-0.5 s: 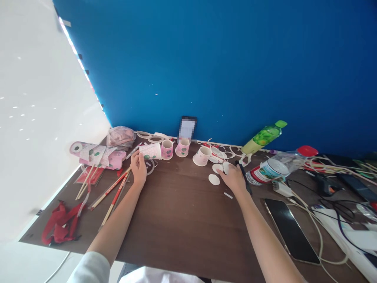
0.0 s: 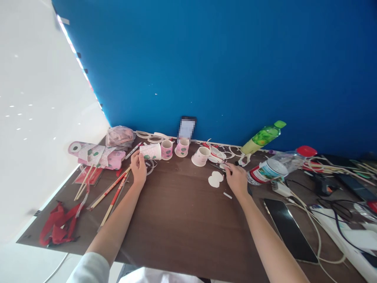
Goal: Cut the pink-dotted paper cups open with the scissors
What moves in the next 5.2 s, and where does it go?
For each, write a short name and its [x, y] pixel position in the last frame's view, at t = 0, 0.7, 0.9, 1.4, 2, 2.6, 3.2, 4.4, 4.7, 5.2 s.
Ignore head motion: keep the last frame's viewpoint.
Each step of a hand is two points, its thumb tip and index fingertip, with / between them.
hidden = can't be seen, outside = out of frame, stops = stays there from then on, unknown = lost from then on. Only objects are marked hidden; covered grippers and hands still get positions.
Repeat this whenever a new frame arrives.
pink paper cup with green dots: [151, 152] [151, 152] [150, 152] [151, 151] [151, 152] [171, 171] [178, 175] [220, 163] [202, 167] [198, 152]
pale pink paper cup with green dots: [201, 156] [201, 156] [201, 156] [201, 156] [201, 157] [196, 171] [194, 174] [198, 168] [198, 168] [181, 171]
white paper discs: [216, 178] [216, 176] [212, 181] [213, 181] [214, 156] [221, 159] stops
left hand: [140, 154]/[146, 159] [141, 153]/[146, 159] [141, 153]/[146, 159] [141, 153]/[146, 159] [142, 153]/[147, 159] [173, 176]/[167, 157] [176, 179]/[179, 166] [169, 171]/[171, 165] [188, 186]/[177, 158] [185, 178]/[179, 163]
right hand: [227, 166]/[224, 164] [218, 174]/[216, 171] [217, 178]/[218, 174] [213, 182]/[217, 177] [206, 154]/[214, 142] [195, 174]/[207, 155] [194, 181]/[203, 168] [225, 174]/[223, 173] [208, 176]/[204, 176] [204, 151]/[202, 152]

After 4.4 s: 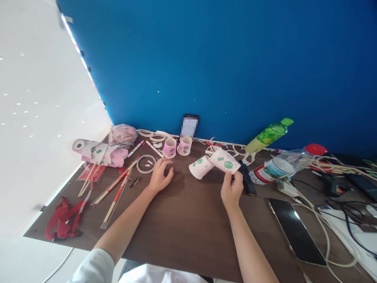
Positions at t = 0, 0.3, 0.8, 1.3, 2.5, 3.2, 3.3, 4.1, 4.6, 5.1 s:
pink paper cup with green dots: [224, 161] [205, 165] [201, 150] [198, 147] stops
pale pink paper cup with green dots: [201, 167] [201, 167] [183, 169] [181, 167] [187, 170] [186, 179] [186, 179] [184, 177] [185, 178] [183, 182]
left hand: [171, 169]/[174, 163] [191, 184]/[180, 156] [188, 177]/[182, 161] [185, 171]/[177, 159] [188, 179]/[183, 169] [184, 171]/[182, 175] [184, 171]/[182, 175] [187, 180]/[186, 168] [187, 178]/[185, 173] [183, 170]/[179, 175]
right hand: [229, 172]/[227, 172] [211, 175]/[208, 174] [207, 149]/[205, 150] [198, 152]/[202, 140] [193, 170]/[195, 164] [192, 170]/[192, 169] [192, 170]/[192, 170] [187, 175]/[189, 164] [191, 171]/[190, 167] [187, 174]/[186, 172]

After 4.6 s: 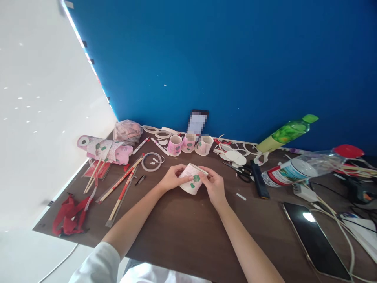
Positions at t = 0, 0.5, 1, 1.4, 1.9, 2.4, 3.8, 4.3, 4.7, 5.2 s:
pale pink paper cup with green dots: [192, 178] [190, 183] [192, 183] [192, 185] [190, 174] [193, 172] [195, 162] stops
left hand: [194, 178]/[192, 172] [190, 170]/[186, 175] [190, 168]/[185, 176] [192, 170]/[186, 178] [187, 165]/[182, 170] [193, 182]/[186, 166] [189, 166]/[190, 161] [188, 165]/[189, 168] stops
right hand: [199, 172]/[197, 167] [194, 174]/[193, 172] [198, 171]/[197, 171] [197, 171]/[195, 174] [198, 173]/[195, 174] [200, 171]/[199, 172] [202, 167]/[199, 166] [203, 166]/[200, 166] [202, 170]/[201, 164] [206, 168]/[202, 166]

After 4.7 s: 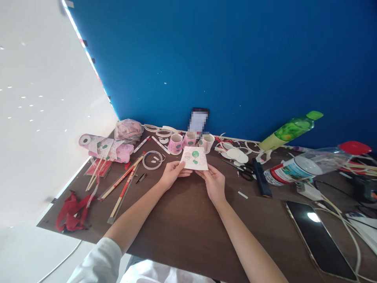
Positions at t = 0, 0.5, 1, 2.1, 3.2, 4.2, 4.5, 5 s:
pale pink paper cup with green dots: [194, 159] [195, 157] [193, 164] [192, 181] [192, 168] [184, 157] [186, 158] [188, 158]
black-handled scissors: [244, 171] [244, 171] [244, 171] [244, 171] [244, 169] [200, 176] stops
left hand: [187, 160]/[188, 165] [188, 161]/[188, 165] [191, 166]/[188, 161] [189, 169]/[186, 176] [191, 172]/[189, 166] [187, 164]/[179, 156] [189, 166]/[181, 158] [191, 167]/[182, 159]
right hand: [203, 168]/[202, 162] [207, 166]/[203, 164] [205, 167]/[203, 166] [202, 168]/[201, 171] [248, 172]/[246, 173] [200, 176]/[196, 186] stops

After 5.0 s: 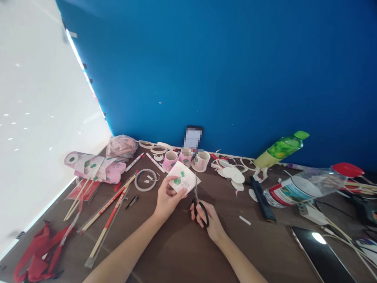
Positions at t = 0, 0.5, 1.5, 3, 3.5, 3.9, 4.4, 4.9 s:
pale pink paper cup with green dots: [183, 178] [182, 178] [182, 177] [182, 180] [182, 181] [184, 184] [185, 187] [185, 187]
left hand: [186, 189]/[177, 179] [185, 189]/[176, 178] [186, 189]/[177, 179] [184, 193]/[177, 181] [183, 194]/[177, 182] [186, 198]/[180, 184] [187, 202]/[181, 187] [185, 202]/[181, 187]
right hand: [196, 202]/[193, 212] [193, 202]/[194, 212] [194, 202]/[193, 210] [195, 204]/[199, 214] [195, 204]/[202, 215] stops

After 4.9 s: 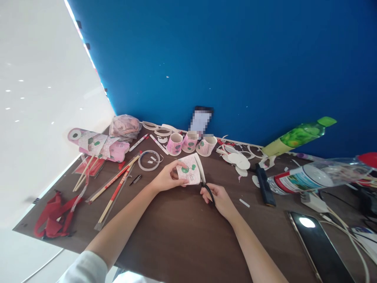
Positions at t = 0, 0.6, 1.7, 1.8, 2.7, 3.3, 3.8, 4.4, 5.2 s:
pale pink paper cup with green dots: [189, 169] [189, 171] [190, 179] [190, 179] [184, 175] [189, 177] [166, 152] [152, 149] [149, 151]
black-handled scissors: [204, 184] [204, 185] [207, 186] [207, 186] [228, 175] [216, 178] [203, 163] [201, 163] [213, 144]
left hand: [189, 183]/[185, 169] [189, 185]/[185, 171] [189, 190]/[186, 177] [189, 191]/[186, 177] [181, 185]/[182, 173] [189, 175]/[185, 166] [165, 154]/[159, 152] [158, 156]/[161, 149] [170, 165]/[177, 164]
right hand: [200, 186]/[204, 196] [200, 187]/[204, 197] [203, 187]/[207, 198] [203, 189]/[207, 199] [222, 178]/[221, 185] [197, 183]/[204, 182] [207, 168]/[205, 162] [201, 166]/[202, 161] [210, 148]/[212, 143]

